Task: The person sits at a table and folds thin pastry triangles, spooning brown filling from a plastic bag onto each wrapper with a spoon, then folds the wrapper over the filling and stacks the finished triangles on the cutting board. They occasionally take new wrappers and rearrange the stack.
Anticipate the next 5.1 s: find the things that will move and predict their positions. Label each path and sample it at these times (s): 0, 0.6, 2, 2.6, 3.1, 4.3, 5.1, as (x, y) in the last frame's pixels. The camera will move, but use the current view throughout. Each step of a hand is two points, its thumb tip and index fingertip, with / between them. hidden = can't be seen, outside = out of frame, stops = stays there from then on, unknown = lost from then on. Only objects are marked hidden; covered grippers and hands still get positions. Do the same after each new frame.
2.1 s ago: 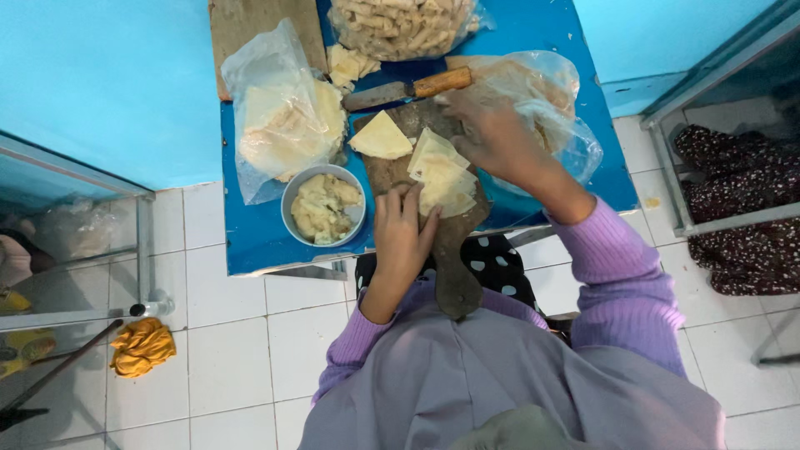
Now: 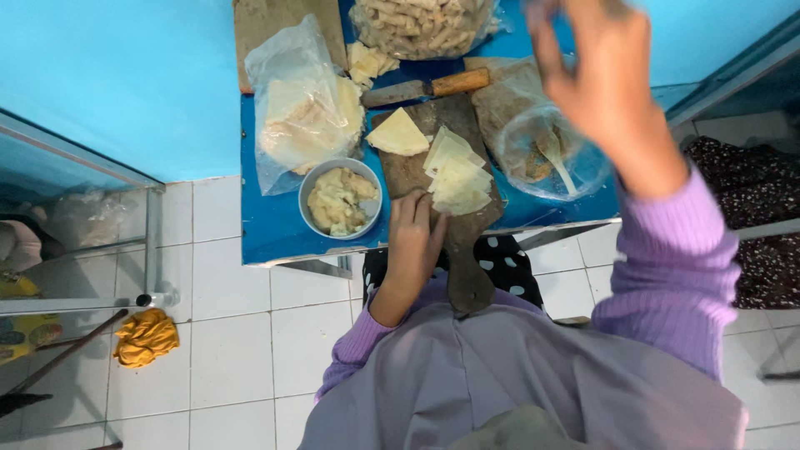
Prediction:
pale plastic spoon: (555, 157) (555, 153) (506, 187) (475, 196) (588, 173) (559, 170) (559, 170)
left hand: (445, 216)/(432, 194) (438, 207)/(431, 205) (434, 206)/(429, 185) (435, 204)/(422, 182) (450, 217)/(437, 184) (443, 212)/(443, 197) (450, 226)/(448, 208)
right hand: (544, 32)/(541, 17) (568, 170)/(584, 151) (550, 190)/(570, 167) (514, 201)/(539, 176) (625, 181)/(658, 166) (464, 212)/(477, 184) (466, 210)/(465, 181)

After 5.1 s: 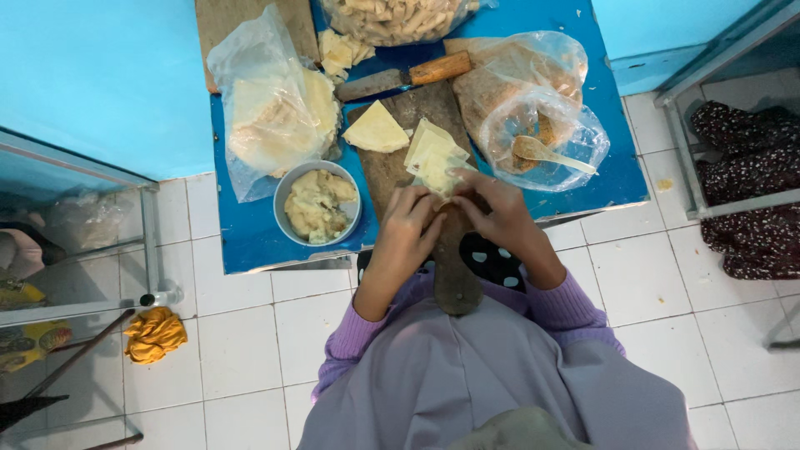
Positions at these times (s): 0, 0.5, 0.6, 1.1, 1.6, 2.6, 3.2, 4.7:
left hand: (439, 219)/(437, 200) (431, 197)/(434, 189) (430, 198)/(433, 191) (432, 202)/(434, 194) (433, 206)/(432, 198) (433, 207)/(431, 199) (427, 169)/(425, 142) (430, 214)/(419, 219)
right hand: (457, 200)/(454, 170) (454, 195)/(450, 159) (452, 191)/(450, 157) (449, 196)/(435, 164) (458, 179)/(452, 152) (447, 188)/(435, 159) (450, 188)/(443, 162) (463, 205)/(468, 170)

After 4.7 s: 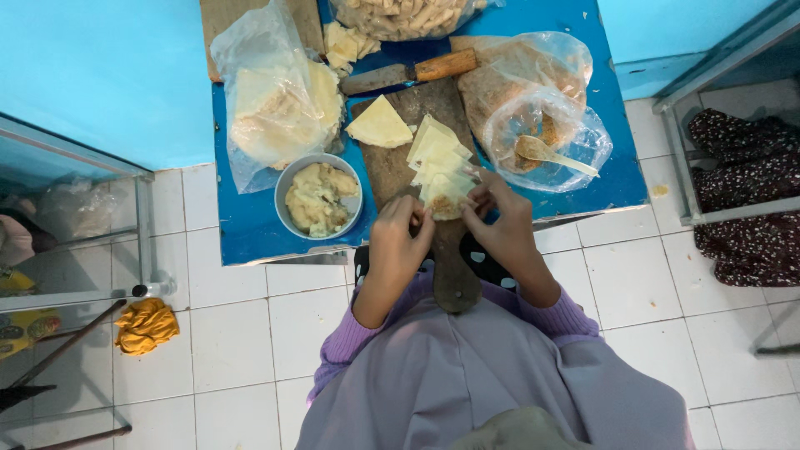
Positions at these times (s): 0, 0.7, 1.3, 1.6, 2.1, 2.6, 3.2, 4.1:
left hand: (430, 212)/(419, 216) (434, 223)/(431, 215) (432, 224)/(428, 213) (429, 227)/(432, 214) (435, 222)/(433, 214) (430, 214)/(432, 206) (426, 207)/(428, 199) (430, 222)/(426, 206)
right hand: (463, 204)/(469, 169) (454, 219)/(462, 183) (443, 229)/(449, 200) (454, 237)/(450, 198) (454, 217)/(456, 184) (448, 211)/(443, 182) (445, 217)/(445, 179) (450, 207)/(470, 157)

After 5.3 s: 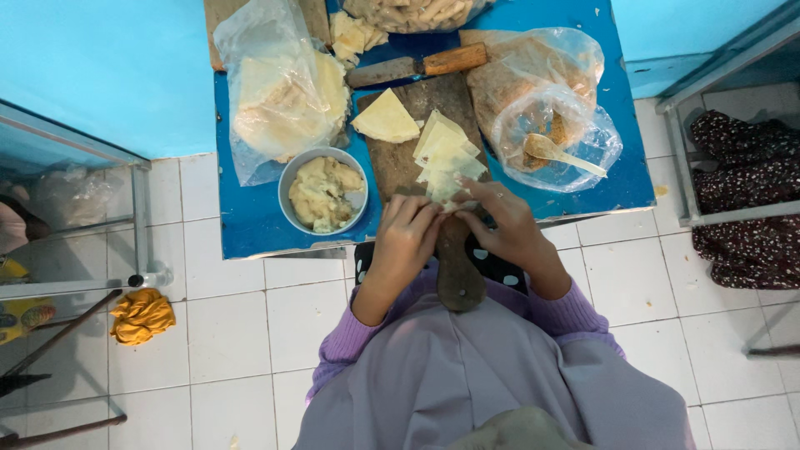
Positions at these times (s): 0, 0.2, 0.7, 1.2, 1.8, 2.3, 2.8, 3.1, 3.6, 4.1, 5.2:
thin triangular pastry wrapper: (444, 198) (444, 197) (447, 195) (448, 196) (442, 192) (437, 188) (433, 184) (433, 185) (454, 159) (452, 188) hidden
left hand: (438, 221)/(438, 207) (439, 217)/(438, 206) (441, 212)/(442, 203) (440, 207)/(438, 202) (433, 210)/(439, 198) (434, 202)/(434, 195) (431, 198)/(430, 194) (432, 198)/(426, 172) (430, 201)/(419, 166) (453, 198)/(436, 159) (443, 207)/(431, 182)
right hand: (464, 213)/(460, 177) (463, 214)/(457, 180) (463, 204)/(468, 172) (467, 213)/(465, 189) (457, 202)/(447, 169) (452, 203)/(439, 175) (456, 198)/(438, 179) (451, 196)/(437, 170) (465, 158)/(492, 111) (464, 199)/(466, 145) (486, 15)/outside

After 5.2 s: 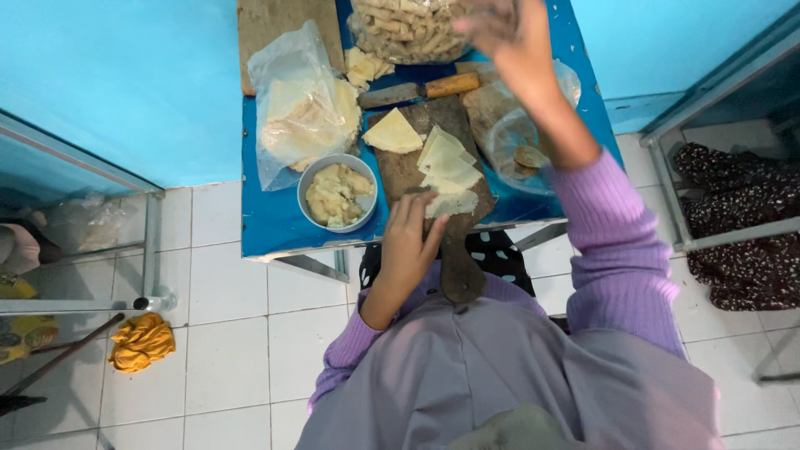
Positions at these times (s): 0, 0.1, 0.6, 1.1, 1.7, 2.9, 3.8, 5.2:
pale plastic spoon: (532, 157) (532, 157) (541, 163) (539, 165) (508, 182) (467, 198) (539, 161) (539, 161)
left hand: (444, 217)/(433, 193) (442, 216)/(426, 194) (434, 211)/(425, 207) (429, 207)/(418, 195) (427, 209)/(418, 182) (417, 216)/(410, 188) (436, 222)/(438, 211) (437, 231)/(436, 214)
right hand: (478, 48)/outside (500, 88)/(511, 35) (551, 174)/(566, 147) (555, 167)/(564, 148) (538, 183)/(550, 166) (494, 194)/(504, 174) (464, 214)/(471, 198) (452, 218)/(449, 185)

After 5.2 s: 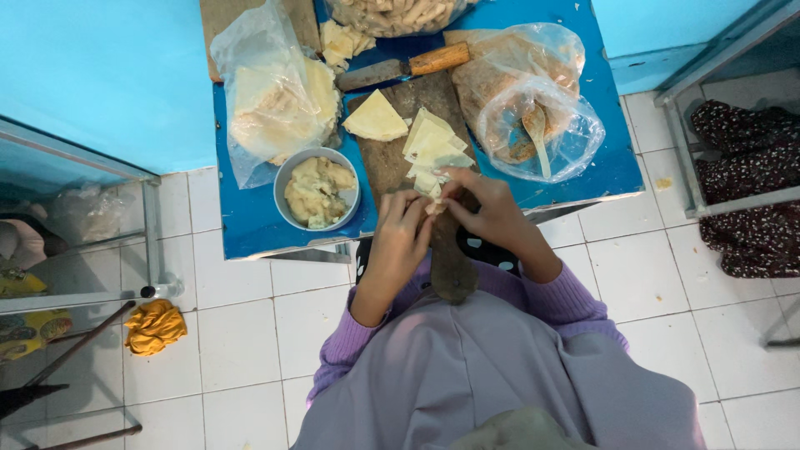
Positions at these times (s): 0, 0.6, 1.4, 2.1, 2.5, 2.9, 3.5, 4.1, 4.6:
thin triangular pastry wrapper: (434, 195) (433, 192) (430, 186) (426, 185) (424, 182) (422, 179) (419, 175) (430, 167) hidden
left hand: (430, 218)/(429, 201) (435, 218)/(431, 198) (429, 210)/(427, 198) (426, 205)/(425, 197) (426, 203)/(423, 197) (419, 195)/(419, 191) (416, 190)/(414, 182) (422, 187)/(405, 158) (439, 199)/(389, 151)
right hand: (447, 203)/(442, 169) (447, 202)/(443, 166) (438, 197)/(426, 169) (437, 201)/(427, 176) (437, 196)/(417, 153) (433, 188)/(420, 153) (430, 186)/(422, 161) (440, 169)/(446, 127) (469, 165)/(457, 115)

